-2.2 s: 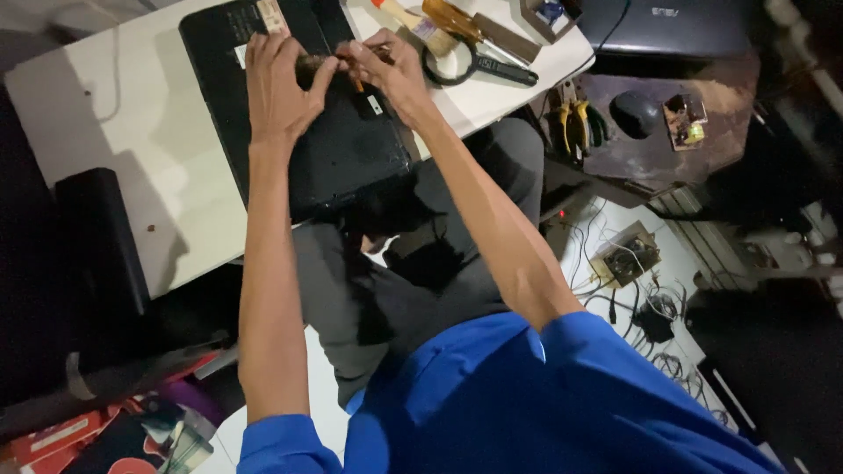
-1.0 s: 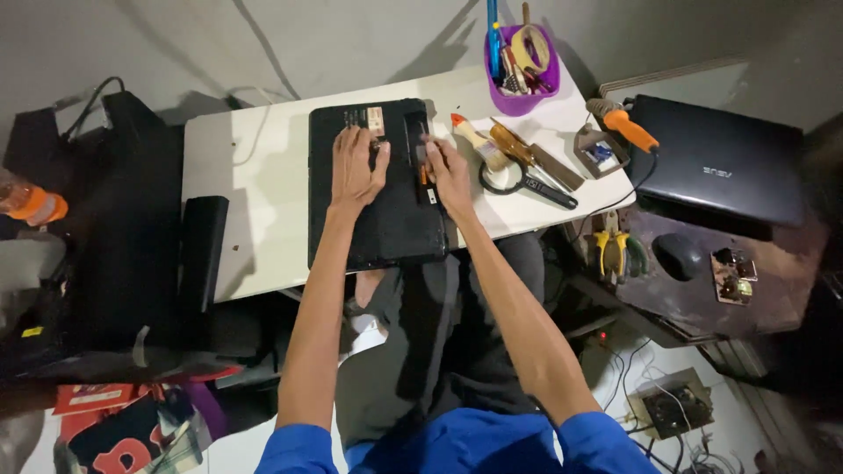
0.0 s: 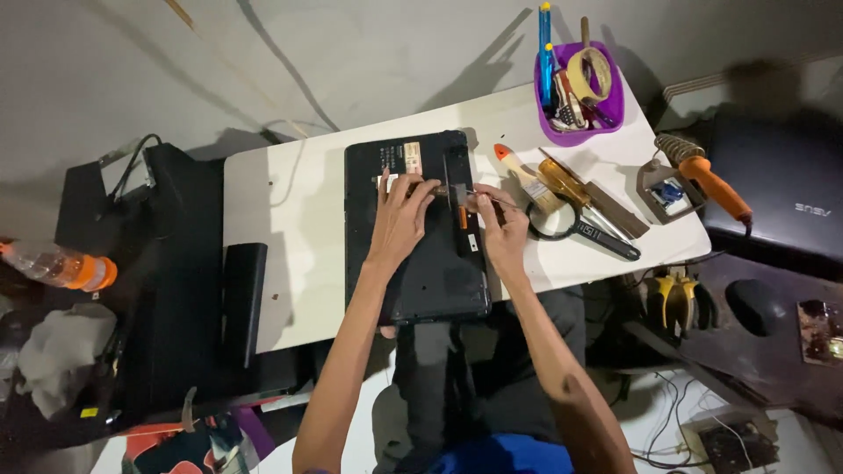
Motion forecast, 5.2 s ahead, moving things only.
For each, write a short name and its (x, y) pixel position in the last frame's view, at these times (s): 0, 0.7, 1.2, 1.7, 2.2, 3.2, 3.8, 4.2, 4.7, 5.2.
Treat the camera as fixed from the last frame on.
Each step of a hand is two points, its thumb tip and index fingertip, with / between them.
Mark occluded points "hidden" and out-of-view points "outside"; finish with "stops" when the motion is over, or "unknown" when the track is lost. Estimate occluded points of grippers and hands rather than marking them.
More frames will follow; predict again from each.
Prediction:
small screwdriver with translucent amber handle: (440, 191) (455, 199) (460, 203) (470, 218) (478, 216) (485, 158) (463, 146) (447, 143) stops
thin metal screwdriver bit: (495, 200) (482, 204) (484, 200) (489, 180) (481, 181) hidden (441, 179) hidden hidden hidden
left hand: (429, 194)/(439, 179) (442, 204)/(452, 192) (450, 209)/(455, 194) unknown
right hand: (482, 196)/(475, 185) (463, 207)/(470, 193) (469, 204)/(477, 200) (481, 200)/(486, 183) (488, 197)/(477, 190) (466, 169)/(466, 162) (437, 159)/(455, 151) (427, 162)/(445, 139) (425, 159)/(442, 142) (426, 159)/(438, 150)

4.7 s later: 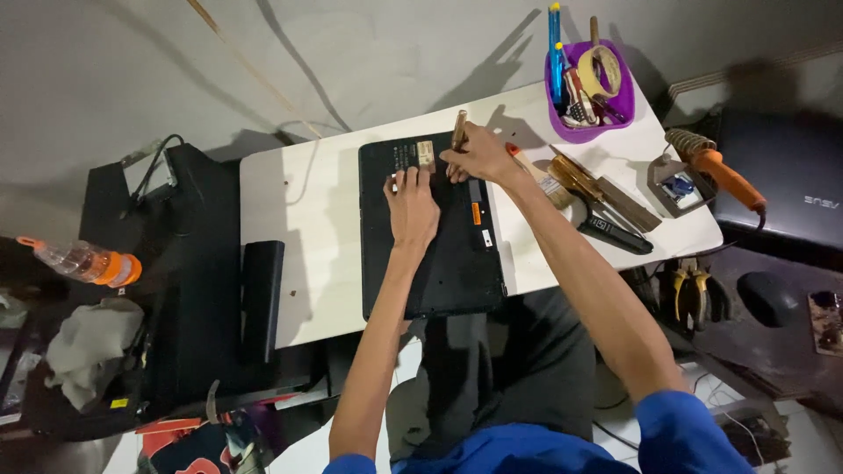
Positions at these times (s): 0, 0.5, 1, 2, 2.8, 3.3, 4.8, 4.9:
small screwdriver with translucent amber handle: (457, 136) (456, 135) (466, 152) (495, 166) (488, 164) (469, 151) (418, 144) (411, 146)
left hand: (426, 190)/(427, 178) (426, 187)/(424, 182) (425, 192)/(424, 179) (428, 194)/(439, 186) (425, 190)/(433, 176) (423, 192)/(434, 181) (366, 201)/(377, 174) (370, 204)/(381, 180)
right hand: (438, 156)/(453, 139) (438, 156)/(449, 147) (444, 168)/(460, 157) (475, 164)/(484, 166) (464, 186)/(471, 174) (454, 172)/(464, 172) (408, 171)/(420, 170) (407, 173)/(418, 174)

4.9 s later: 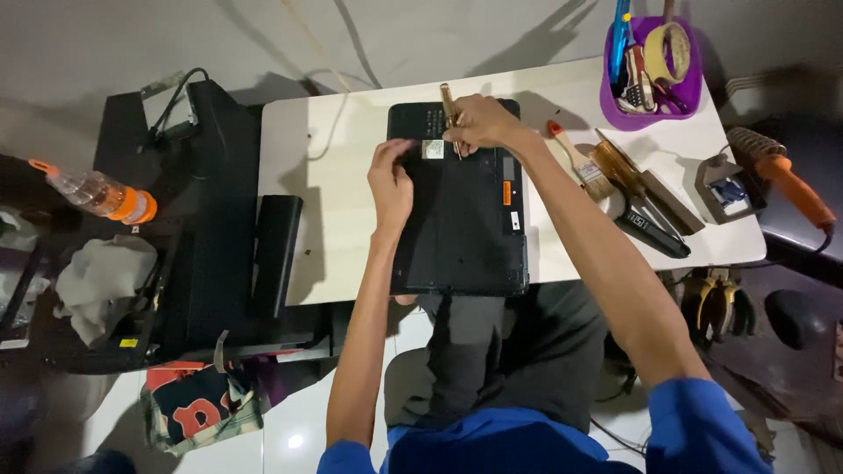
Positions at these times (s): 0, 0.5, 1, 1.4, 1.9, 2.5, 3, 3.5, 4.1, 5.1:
small screwdriver with translucent amber handle: (449, 109) (455, 110) (464, 108) (467, 108) (464, 106) (447, 106) (456, 106) (463, 104) (439, 104) (446, 106)
left hand: (398, 168)/(413, 143) (430, 176)/(435, 160) (436, 167)/(438, 152) (433, 166)/(437, 150) (428, 164)/(435, 152) (424, 163)/(432, 148) (403, 166)/(420, 151) (375, 170)/(376, 143) (380, 169)/(390, 142) (401, 187)/(413, 158)
right hand: (441, 139)/(452, 142) (445, 132)/(453, 127) (446, 137)/(458, 128) (454, 129)/(462, 119) (441, 128)/(457, 121) (431, 132)/(450, 131) (435, 130)/(453, 126) (440, 120)/(454, 117) (411, 127)/(434, 128) (422, 132)/(441, 130)

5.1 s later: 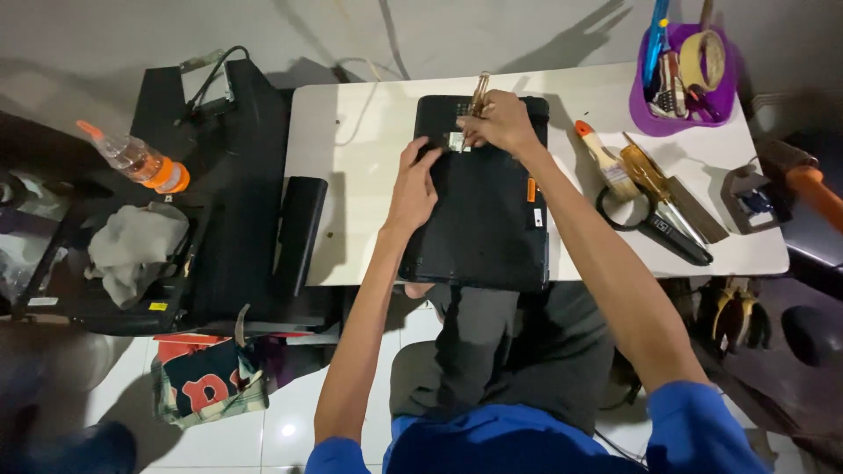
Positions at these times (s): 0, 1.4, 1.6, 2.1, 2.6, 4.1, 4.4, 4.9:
small screwdriver with translucent amber handle: (477, 100) (466, 95) (506, 73) (546, 130) (597, 130) (535, 143) (544, 144) (550, 137)
left hand: (426, 178)/(440, 149) (425, 158)/(445, 149) (450, 154)/(449, 147) (493, 174)/(471, 154) (516, 172)/(480, 154) stops
right hand: (452, 125)/(470, 125) (453, 111)/(465, 112) (496, 90)/(494, 96) (531, 143)/(534, 152) (586, 119)/(551, 137) (511, 151)/(526, 158) (522, 151)/(535, 160) (526, 144)/(534, 151)

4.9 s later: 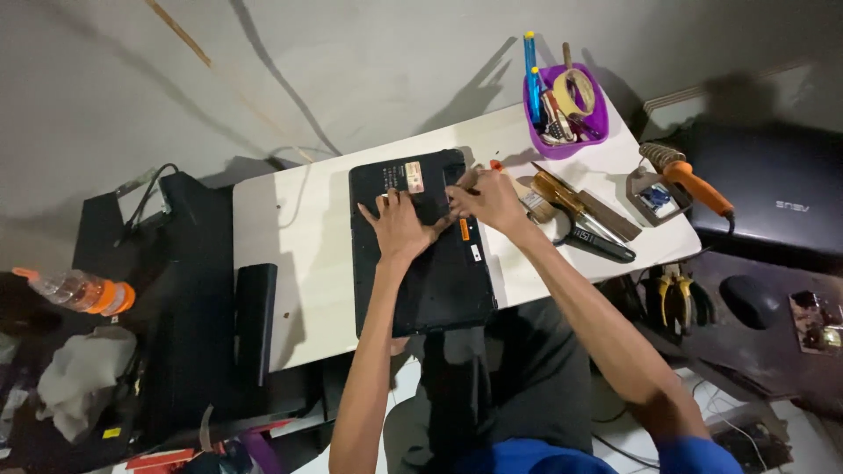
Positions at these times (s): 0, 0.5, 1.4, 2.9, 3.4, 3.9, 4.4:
small screwdriver with translucent amber handle: (466, 182) (464, 183) (482, 201) (497, 198) (498, 204) (490, 203) (488, 185)
left hand: (445, 220)/(413, 204) (445, 221)/(416, 205) (444, 221)/(419, 206) (436, 219)/(420, 204) (406, 209)/(421, 203) (427, 210)/(423, 205) (430, 218)/(419, 205)
right hand: (447, 192)/(457, 196) (437, 196)/(458, 205) (458, 201)/(461, 197) (472, 195)/(466, 197) (475, 199)/(470, 201) (465, 204)/(465, 203) (465, 194)/(462, 197)

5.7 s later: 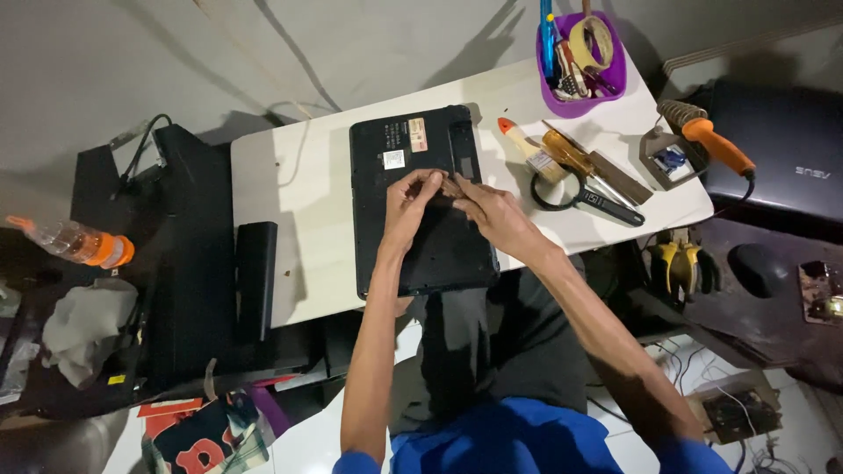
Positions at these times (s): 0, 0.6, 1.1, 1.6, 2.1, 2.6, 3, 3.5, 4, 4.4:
small screwdriver with translucent amber handle: (449, 187) (427, 161) (434, 165) (433, 164) (440, 172) (426, 155) (463, 126) (457, 124) (449, 126) (440, 124)
thin metal screwdriver bit: hidden (519, 137) (466, 147) (463, 149) (477, 143) hidden hidden hidden hidden hidden
left hand: (441, 173)/(448, 174) (417, 166)/(409, 155) (427, 171)/(425, 158) (426, 168)/(425, 155) (432, 174)/(432, 165) (436, 158)/(424, 144) (422, 176)/(430, 161) (423, 175)/(430, 158) (419, 167)/(427, 160) (420, 165)/(425, 161)
right hand: (452, 202)/(448, 180) (500, 152)/(493, 148) (483, 132)/(482, 126) (482, 131)/(481, 125) (456, 149)/(458, 150) (435, 180)/(439, 164) (451, 140)/(460, 129) (442, 141)/(459, 128) (437, 148)/(450, 125) (431, 137)/(448, 127)

